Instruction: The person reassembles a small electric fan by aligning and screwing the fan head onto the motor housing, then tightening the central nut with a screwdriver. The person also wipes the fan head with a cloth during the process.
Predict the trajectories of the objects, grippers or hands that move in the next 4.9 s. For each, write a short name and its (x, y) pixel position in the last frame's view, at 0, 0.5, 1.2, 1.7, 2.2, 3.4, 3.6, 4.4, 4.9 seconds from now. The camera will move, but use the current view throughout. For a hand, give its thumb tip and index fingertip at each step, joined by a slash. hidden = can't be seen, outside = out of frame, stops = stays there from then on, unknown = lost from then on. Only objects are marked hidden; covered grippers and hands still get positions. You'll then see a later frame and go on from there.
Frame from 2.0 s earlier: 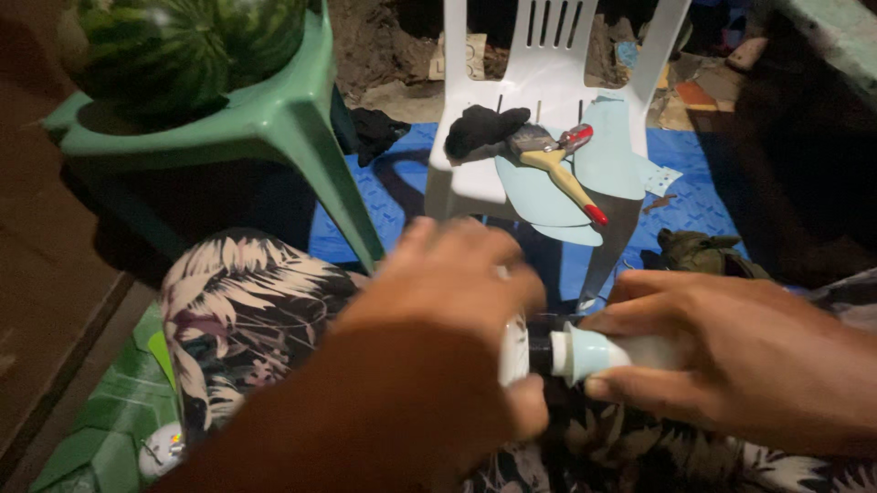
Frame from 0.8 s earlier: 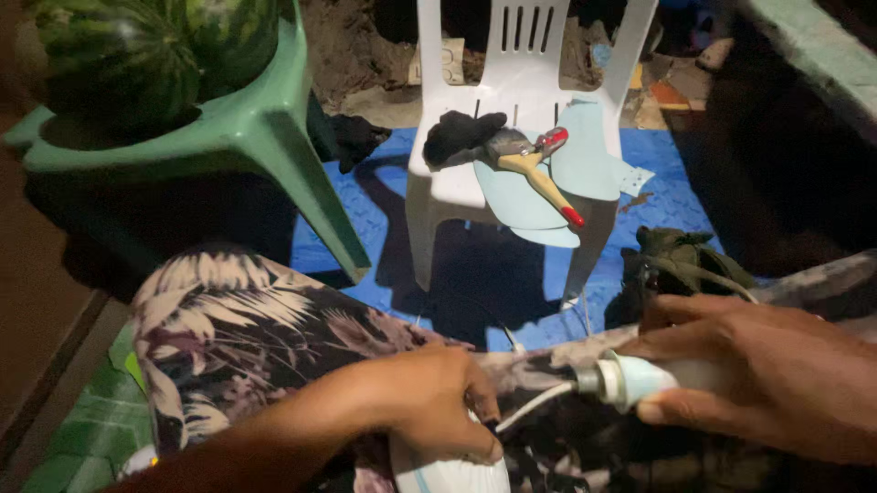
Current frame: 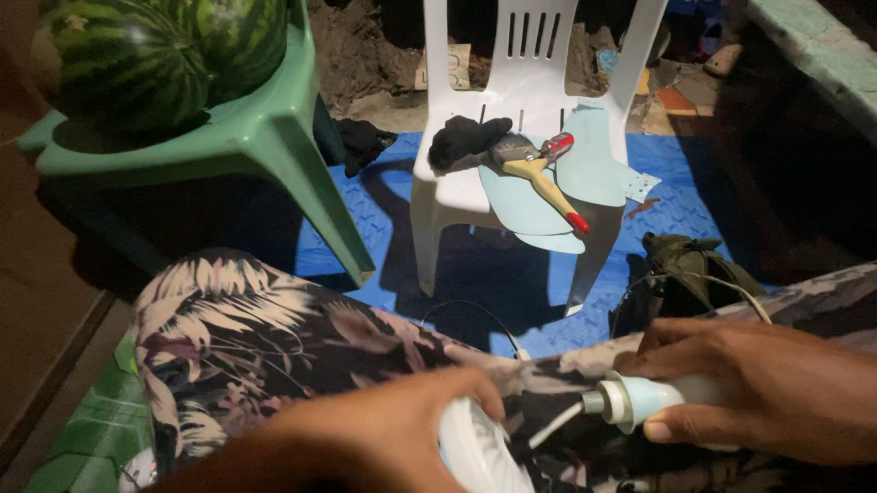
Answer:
round white fan motor head with blue stripe: (480, 452) (502, 407) (526, 232) (524, 227) (524, 229) (526, 229) (525, 226) (517, 217) (515, 214)
white bell-shaped fan stem with blue collar: (682, 397) (693, 385) (753, 232) (753, 227) (753, 228) (752, 227) (752, 225) (748, 218) (749, 215)
left hand: outside/(499, 423) (541, 471)/(516, 360) (570, 300)/(560, 85) (566, 293)/(566, 78) (565, 297)/(569, 76) (566, 303)/(566, 78) (569, 297)/(566, 72) (569, 285)/(567, 72) (567, 281)/(568, 74)
right hand: (653, 431)/(632, 377) (655, 437)/(618, 384) (710, 274)/(677, 234) (692, 270)/(678, 228) (696, 271)/(673, 228) (691, 272)/(680, 230) (691, 271)/(680, 229) (692, 264)/(676, 212) (694, 262)/(664, 211)

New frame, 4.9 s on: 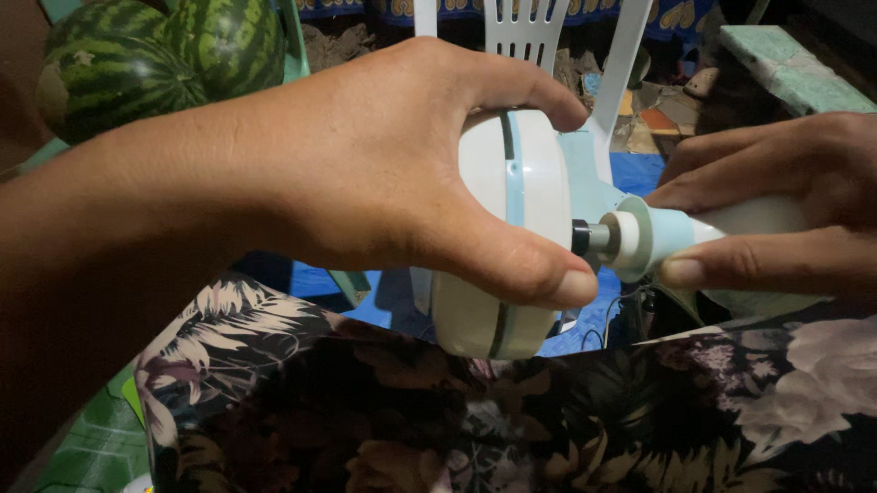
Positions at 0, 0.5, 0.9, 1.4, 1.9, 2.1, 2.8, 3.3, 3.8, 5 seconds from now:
round white fan motor head with blue stripe: (503, 233) (508, 232) (512, 230) (509, 231) (495, 241) (495, 246) (497, 169) (476, 145) (475, 153) (423, 105)
white bell-shaped fan stem with blue collar: (724, 233) (718, 232) (714, 230) (707, 231) (688, 236) (684, 246) (703, 237) (697, 227) (700, 227) (638, 237)
left hand: (550, 294)/(550, 105) (555, 290)/(551, 116) (555, 284)/(548, 118) (560, 278)/(544, 120) (548, 271)/(545, 145) (548, 247)/(528, 131) (552, 284)/(563, 234) (539, 200)/(558, 145) (542, 197)/(561, 146) (488, 121)/(524, 86)
right hand: (674, 277)/(646, 229) (668, 274)/(645, 227) (660, 275)/(644, 226) (657, 276)/(638, 230) (635, 284)/(628, 237) (635, 286)/(627, 254) (623, 241)/(622, 205) (630, 220)/(629, 179) (631, 230)/(613, 171) (592, 201)/(578, 188)

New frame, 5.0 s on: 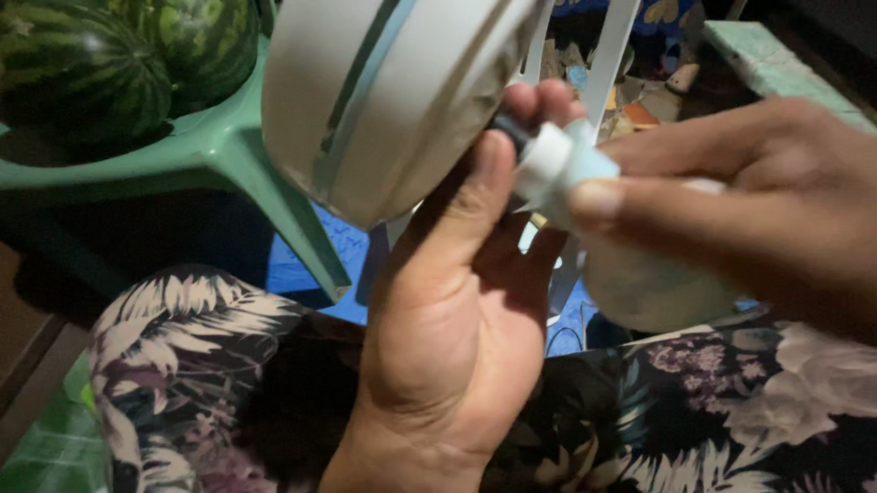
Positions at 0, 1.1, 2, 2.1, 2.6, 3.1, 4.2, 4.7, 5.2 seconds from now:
round white fan motor head with blue stripe: (397, 89) (374, 113) (386, 114) (386, 114) (389, 116) (393, 117) (398, 120) (408, 117) (415, 112)
white bell-shaped fan stem with blue collar: (637, 240) (631, 252) (639, 252) (639, 252) (639, 253) (639, 256) (644, 262) (651, 262) (652, 257)
left hand: (476, 110)/(517, 68) (446, 176)/(493, 122) (457, 175)/(509, 122) (459, 175)/(506, 123) (460, 178)/(511, 125) (458, 180)/(512, 132) (473, 187)/(517, 135) (483, 187)/(530, 142) (485, 181)/(538, 135)
right hand: (589, 201)/(571, 185) (583, 236)/(571, 209) (566, 222)/(593, 212) (566, 224)/(592, 211) (563, 223)/(593, 210) (580, 237)/(578, 202) (588, 236)/(593, 196) (604, 237)/(614, 203) (608, 231)/(598, 191)

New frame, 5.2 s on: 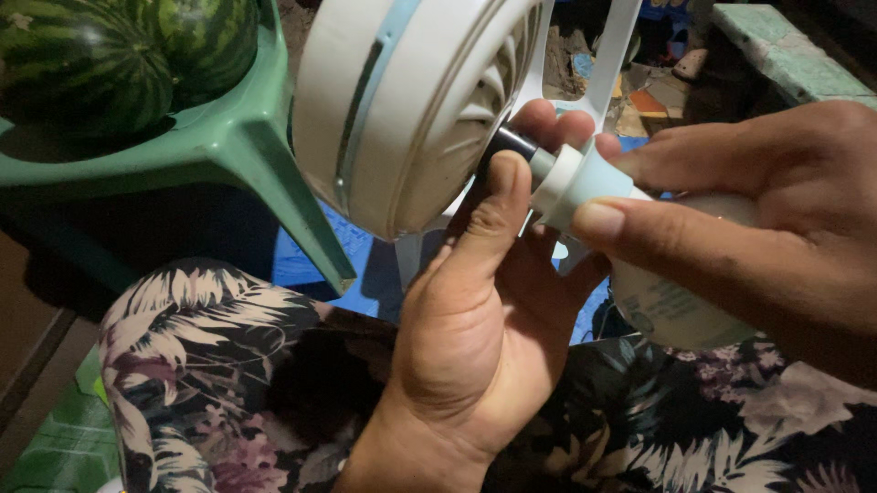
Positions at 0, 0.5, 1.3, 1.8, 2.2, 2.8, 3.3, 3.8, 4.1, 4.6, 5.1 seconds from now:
round white fan motor head with blue stripe: (417, 101) (421, 107) (426, 106) (432, 113) (444, 117) (435, 116) (440, 122) (453, 116) stops
white bell-shaped fan stem with blue collar: (658, 249) (659, 253) (670, 246) (672, 252) (675, 254) (673, 257) (680, 259) (675, 255) (663, 248) stops
left hand: (488, 171)/(542, 124) (491, 174)/(545, 126) (499, 159)/(556, 106) (512, 174)/(562, 125) (507, 181)/(556, 123) (509, 180)/(548, 134) (519, 190)/(562, 141) (514, 224)/(488, 158) (511, 211)/(456, 126) (526, 195)/(484, 122) (528, 187)/(500, 127)
right hand: (613, 223)/(604, 183) (610, 228)/(598, 182) (614, 225)/(610, 175) (625, 232)/(611, 182) (617, 231)/(604, 193) (624, 238)/(607, 201) (615, 239)/(593, 197) (632, 236)/(619, 219) (616, 238)/(601, 210) (615, 228)/(613, 209) (621, 232)/(603, 208)

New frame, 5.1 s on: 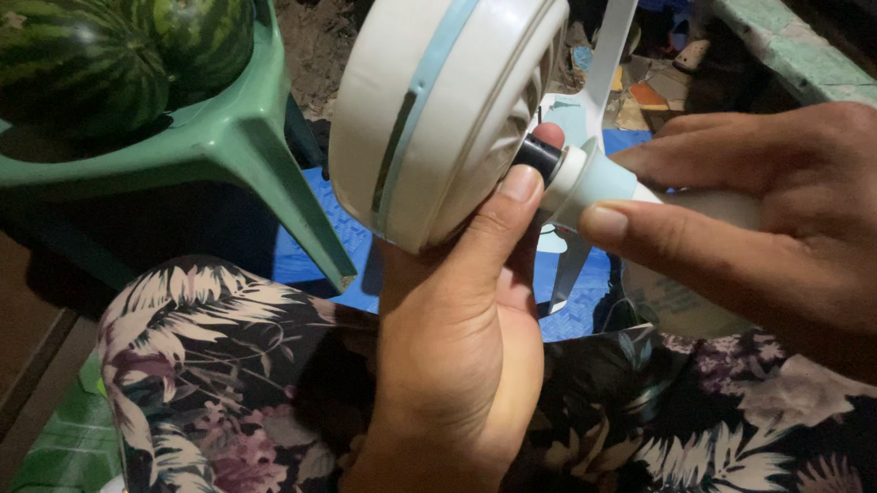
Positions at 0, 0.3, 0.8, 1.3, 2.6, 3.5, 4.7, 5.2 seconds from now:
round white fan motor head with blue stripe: (447, 116) (449, 113) (447, 112) (456, 130) (456, 135) (456, 158) (339, 27) (370, 88)
white bell-shaped fan stem with blue collar: (663, 246) (662, 244) (658, 251) (656, 246) (640, 254) (598, 286) (584, 228) (574, 240)
left hand: (522, 180)/(494, 120) (517, 206)/(482, 123) (424, 194)/(430, 129) (471, 173)/(435, 159) (486, 151)/(466, 162) (465, 282)/(518, 246) (354, 19)/(419, 31) (412, 129)/(466, 125)
right hand: (618, 226)/(600, 202) (613, 231)/(600, 206) (600, 243)/(601, 225) (583, 238)/(587, 215) (570, 246)/(584, 235) (546, 230)/(520, 279) (544, 185)/(560, 225) (533, 203)/(537, 218)

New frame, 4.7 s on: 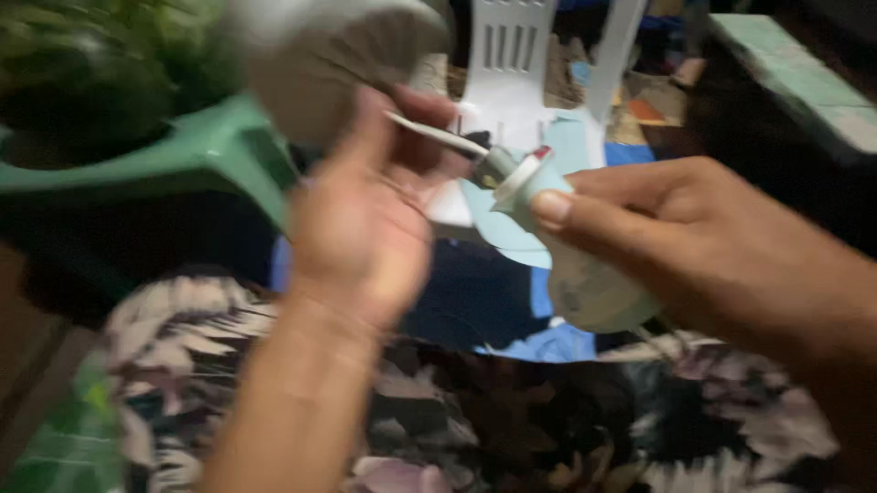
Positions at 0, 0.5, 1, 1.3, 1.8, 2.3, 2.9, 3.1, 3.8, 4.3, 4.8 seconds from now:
round white fan motor head with blue stripe: (343, 62) (371, 119) (404, 123) (404, 128) (405, 119) (438, 131) (436, 127) (432, 118) (435, 117) (433, 113) (437, 121)
white bell-shaped fan stem with blue collar: (581, 253) (572, 267) (580, 272) (582, 274) (521, 273) (512, 285) (508, 283) (506, 280) (505, 292) stops
left hand: (357, 55)/(420, 65) (412, 158)/(465, 154) (446, 164)/(499, 161) (447, 167)/(505, 157) (430, 162)/(484, 166) (443, 171)/(485, 183) (442, 169)/(486, 179) (440, 163)/(483, 177) (437, 166)/(482, 182) (436, 162)/(485, 175) (441, 169)/(482, 182)
right hand: (542, 211)/(558, 249) (531, 231)/(535, 243) (540, 228)/(546, 247) (546, 227)/(551, 248) (498, 216)/(501, 247) (495, 225)/(517, 283) (508, 241)/(538, 263) (478, 259)/(500, 237) (466, 231)/(495, 253) (479, 223)/(496, 254) (480, 229)/(499, 245)

